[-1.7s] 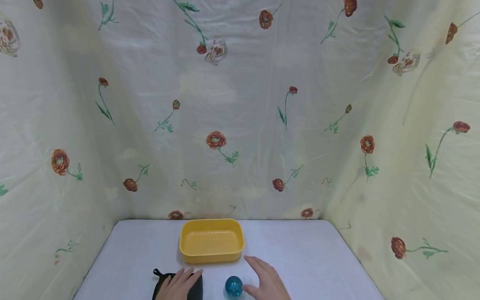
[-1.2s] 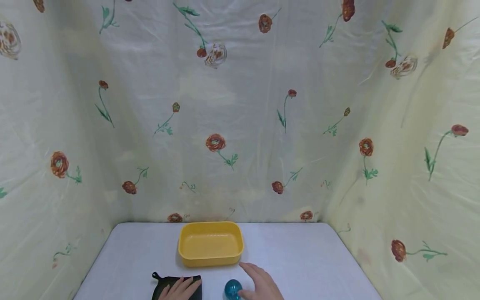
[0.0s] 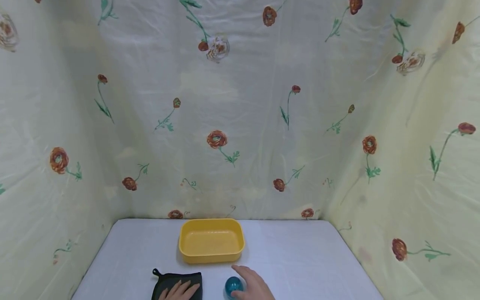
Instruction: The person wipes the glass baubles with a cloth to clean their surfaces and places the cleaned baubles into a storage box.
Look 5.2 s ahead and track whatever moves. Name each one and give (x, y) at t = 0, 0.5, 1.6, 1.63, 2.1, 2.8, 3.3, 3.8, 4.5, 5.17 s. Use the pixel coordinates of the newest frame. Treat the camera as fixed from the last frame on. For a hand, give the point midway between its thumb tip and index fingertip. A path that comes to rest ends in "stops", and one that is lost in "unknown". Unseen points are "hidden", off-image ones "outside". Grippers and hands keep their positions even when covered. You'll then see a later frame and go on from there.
dark gray cloth: (178, 287) (178, 287) (178, 287) (178, 287) (178, 287) (177, 286) (177, 286) (178, 286) (179, 286) (188, 282)
right hand: (241, 271) (240, 273) (239, 277) (240, 277) (241, 279) (239, 280) (237, 282) (240, 281) (243, 279) (242, 274)

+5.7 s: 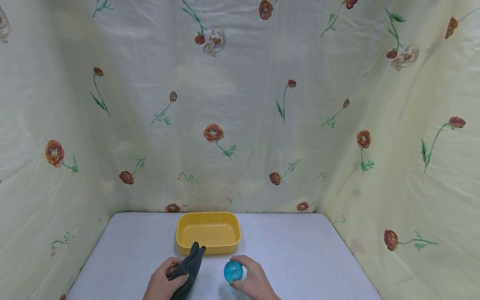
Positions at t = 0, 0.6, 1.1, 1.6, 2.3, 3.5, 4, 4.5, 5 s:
blue glass ball: (233, 272) (233, 267) (231, 263) (228, 263) (219, 265) (216, 261) stops
dark gray cloth: (187, 272) (190, 270) (193, 266) (197, 264) (202, 259) stops
left hand: (200, 261) (204, 254) (207, 249) (208, 250) (211, 246) (214, 246) stops
right hand: (238, 263) (238, 257) (237, 253) (234, 253) (226, 255) (223, 254) (222, 255) (221, 251) (222, 250)

